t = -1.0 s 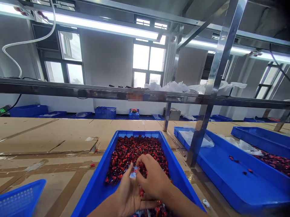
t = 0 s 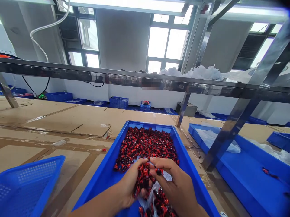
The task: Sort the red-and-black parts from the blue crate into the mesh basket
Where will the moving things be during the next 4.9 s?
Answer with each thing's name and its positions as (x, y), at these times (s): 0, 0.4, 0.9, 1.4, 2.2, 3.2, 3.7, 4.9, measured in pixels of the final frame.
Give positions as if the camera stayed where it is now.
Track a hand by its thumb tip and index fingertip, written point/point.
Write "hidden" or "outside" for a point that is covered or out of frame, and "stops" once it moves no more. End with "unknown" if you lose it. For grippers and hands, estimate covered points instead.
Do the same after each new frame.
handful of red-and-black parts: (143, 179) (143, 181) (146, 181) (142, 178) (144, 179) (145, 181) (145, 186) (142, 177)
small bunch of red-and-black parts: hidden hidden hidden (162, 163) hidden (167, 162) hidden (154, 177)
left hand: (148, 158)/(152, 170) (148, 157)/(152, 168) (149, 156)/(155, 170) (148, 155)/(152, 167) (151, 157)/(153, 168) (152, 157)/(154, 173) (154, 158)/(157, 181) (149, 159)/(150, 172)
right hand: (153, 171)/(154, 167) (149, 175)/(151, 173) (154, 164)/(153, 165) (165, 161)/(160, 162) (154, 165)/(156, 169) (167, 155)/(164, 163) (149, 173)/(149, 178) (150, 182)/(151, 175)

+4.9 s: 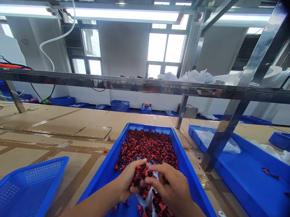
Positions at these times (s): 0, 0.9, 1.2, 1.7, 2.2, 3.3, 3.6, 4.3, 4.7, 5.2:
handful of red-and-black parts: (140, 175) (141, 180) (141, 178) (142, 182) (140, 177) (140, 182) (140, 184) (138, 181) (139, 181) (140, 179)
small bunch of red-and-black parts: (150, 174) (163, 172) (163, 173) (164, 172) (165, 170) (170, 168) (170, 168) (169, 167) (168, 168) (177, 167)
left hand: (147, 159)/(148, 170) (149, 156)/(152, 171) (147, 158)/(151, 169) (150, 157)/(153, 174) (147, 159)/(152, 157) (149, 162)/(155, 163) (149, 157)/(155, 182) (146, 153)/(156, 166) (147, 155)/(155, 169) (150, 157)/(155, 172)
right hand: (146, 179)/(148, 172) (156, 160)/(161, 176) (158, 162)/(159, 171) (147, 165)/(146, 168) (160, 157)/(159, 165) (164, 156)/(161, 160) (151, 167)/(147, 164) (164, 157)/(166, 166) (164, 157)/(163, 163) (173, 152)/(175, 165)

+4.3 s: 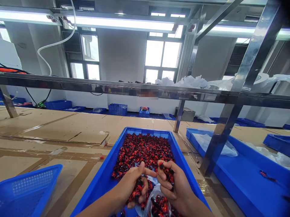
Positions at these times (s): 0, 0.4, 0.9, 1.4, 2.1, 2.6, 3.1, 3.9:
handful of red-and-black parts: (137, 190) (137, 189) (139, 188) (142, 193) (143, 190) (137, 186) (140, 185) (137, 184)
small bunch of red-and-black parts: (168, 174) (167, 174) (177, 173) hidden hidden hidden hidden hidden
several red-and-black parts: hidden hidden hidden hidden hidden (164, 182) (166, 176) (158, 176)
left hand: (144, 159)/(155, 173) (146, 161)/(154, 176) (149, 163)/(154, 179) (153, 170)/(150, 189) (150, 162)/(150, 178) (142, 164)/(143, 177) (146, 159)/(148, 178) (145, 164)/(146, 174)
right hand: (163, 163)/(165, 172) (163, 163)/(162, 169) (172, 157)/(174, 171) (245, 158)/(246, 158) (145, 184)/(142, 178) (150, 181)/(147, 172) (160, 163)/(155, 165) (152, 175)/(149, 166)

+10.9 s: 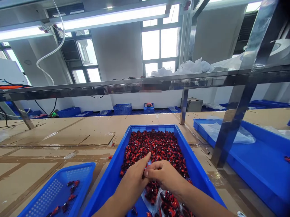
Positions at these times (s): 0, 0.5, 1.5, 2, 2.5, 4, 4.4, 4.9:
gathered red-and-black parts: hidden hidden (153, 166) (155, 166) (154, 162) (148, 167) (168, 175) (158, 166)
left hand: (146, 175)/(151, 154) (148, 159)/(148, 157) (144, 185)/(149, 176) unknown
right hand: (145, 173)/(149, 176) (157, 151)/(160, 158) (153, 166)/(154, 160) (157, 164)/(156, 161) (157, 161)/(156, 155) (147, 172)/(143, 162) (158, 160)/(161, 170) (146, 166)/(150, 171)

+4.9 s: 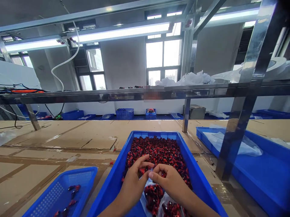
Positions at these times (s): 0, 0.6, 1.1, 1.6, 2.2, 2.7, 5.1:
gathered red-and-black parts: (161, 174) (162, 172) (162, 172) (157, 167) (157, 187) (169, 169) hidden
left hand: (151, 170)/(148, 156) (151, 169)/(151, 159) (149, 166)/(150, 160) (149, 169)/(151, 164) (154, 177)/(157, 169) (170, 202)/(170, 210) unknown
right hand: (150, 173)/(153, 179) (152, 173)/(151, 167) (155, 175)/(154, 166) (157, 171)/(154, 163) (156, 162)/(150, 175) (163, 156)/(163, 164) (70, 210)/(77, 196)

